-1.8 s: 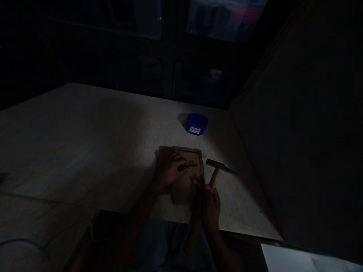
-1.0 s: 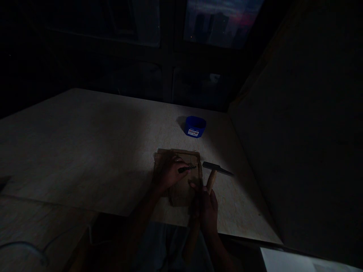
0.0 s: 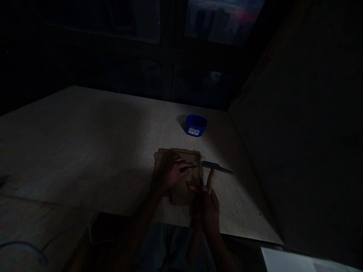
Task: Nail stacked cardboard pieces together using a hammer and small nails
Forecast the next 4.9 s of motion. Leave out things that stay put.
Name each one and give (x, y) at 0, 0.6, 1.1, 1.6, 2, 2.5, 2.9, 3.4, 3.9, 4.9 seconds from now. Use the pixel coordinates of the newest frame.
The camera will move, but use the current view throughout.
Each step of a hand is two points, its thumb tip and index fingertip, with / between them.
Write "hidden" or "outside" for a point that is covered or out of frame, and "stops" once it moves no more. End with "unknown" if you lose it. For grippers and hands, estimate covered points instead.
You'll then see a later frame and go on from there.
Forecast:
wooden-handled hammer: hidden (206, 185) (206, 184) (209, 186) (211, 189) (212, 190) (211, 191) (210, 190) (215, 191) (229, 203)
left hand: (190, 169)/(192, 168) (189, 169)/(190, 169) (188, 169)/(189, 170) (190, 169)/(191, 167) (187, 170)/(189, 167) (187, 170)/(188, 167) (187, 169)/(189, 167) (187, 170)/(190, 167) (189, 171)/(190, 158) (174, 198)/(164, 191)

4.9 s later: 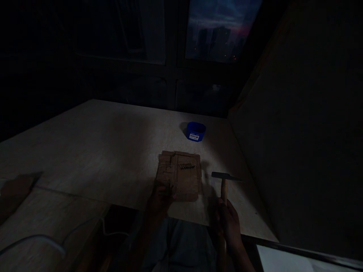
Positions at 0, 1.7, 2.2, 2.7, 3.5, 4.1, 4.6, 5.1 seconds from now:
wooden-handled hammer: (224, 199) (249, 227) (269, 241) (271, 245) (270, 251) (206, 201) (194, 181) (195, 184)
creased cardboard piece with tape: (178, 178) hidden (207, 180) (217, 185) (231, 187) stops
bunch of small nails: (187, 166) hidden (216, 170) (226, 177) (238, 177) stops
right hand: (220, 198)/(218, 210) (244, 227)/(239, 241) (264, 241)/(257, 256) (266, 245)/(259, 258) (263, 250)/(251, 253) (206, 211)/(202, 208) (194, 183)/(195, 178) (197, 182)/(199, 180)

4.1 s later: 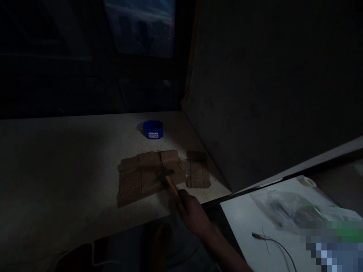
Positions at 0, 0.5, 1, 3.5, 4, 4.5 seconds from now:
wooden-handled hammer: (175, 192) (163, 178) stops
left hand: (169, 225)/(169, 231) (166, 222)/(169, 229) (168, 221)/(169, 231) (190, 174)/(187, 175) stops
right hand: (178, 200)/(174, 199) (163, 180)/(164, 175) (165, 178)/(167, 175) (209, 176)/(207, 175) (210, 176)/(207, 175) (212, 175)/(210, 174)

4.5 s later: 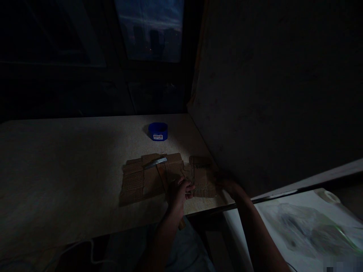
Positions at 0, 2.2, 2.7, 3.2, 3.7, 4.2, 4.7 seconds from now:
creased cardboard piece with tape: (199, 178) (57, 244) (27, 235) (32, 232) (4, 241) (17, 240) (4, 251)
bunch of small nails: (202, 165) (58, 217) (26, 215) (27, 217) hidden hidden hidden
left hand: (190, 181)/(186, 179) (39, 228)/(55, 221) unknown

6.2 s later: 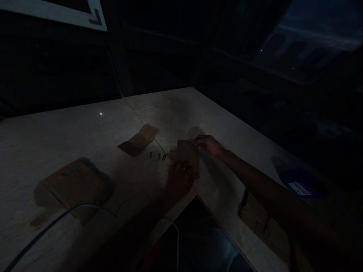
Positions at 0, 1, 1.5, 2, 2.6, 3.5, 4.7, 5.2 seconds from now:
wooden-handled hammer: (309, 247) (309, 247) (309, 247) (308, 270) outside outside hidden hidden
creased cardboard piece with tape: (186, 157) (188, 155) (188, 158) (225, 168) (313, 237) (278, 216) (272, 212) (297, 227)
small cardboard piece: (317, 258) (317, 258) (317, 258) (317, 258) (317, 258) (317, 258) (310, 253) (326, 253)
left hand: (193, 175)/(193, 171) (193, 179)/(191, 167) (193, 176)/(193, 172) (219, 177)/(226, 175) (323, 266)/outside (291, 255)/(293, 242) (278, 249)/(292, 233) (289, 237)/(300, 222)
right hand: (195, 146)/(189, 146) (166, 158)/(162, 159) (282, 223)/(273, 215) (283, 240)/(282, 240) outside outside (295, 269)/(301, 252) outside/(308, 261)

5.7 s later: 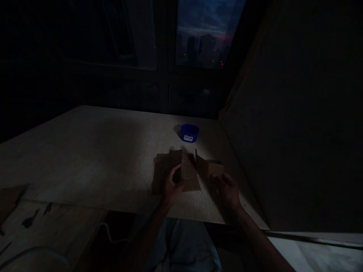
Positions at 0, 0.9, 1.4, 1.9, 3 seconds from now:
creased cardboard piece with tape: (186, 168) (158, 168) (172, 166) (172, 169) (183, 164)
small cardboard piece: (209, 168) (176, 171) (187, 166) (187, 166) hidden
left hand: (183, 180)/(181, 165) (157, 171)/(149, 163) (176, 182)/(182, 167) (170, 183)/(169, 171) (168, 175)/(172, 161)
right hand: (213, 175)/(213, 174) (185, 180)/(178, 169) (184, 180)/(178, 174) (179, 167)/(181, 166) (198, 161)/(200, 166)

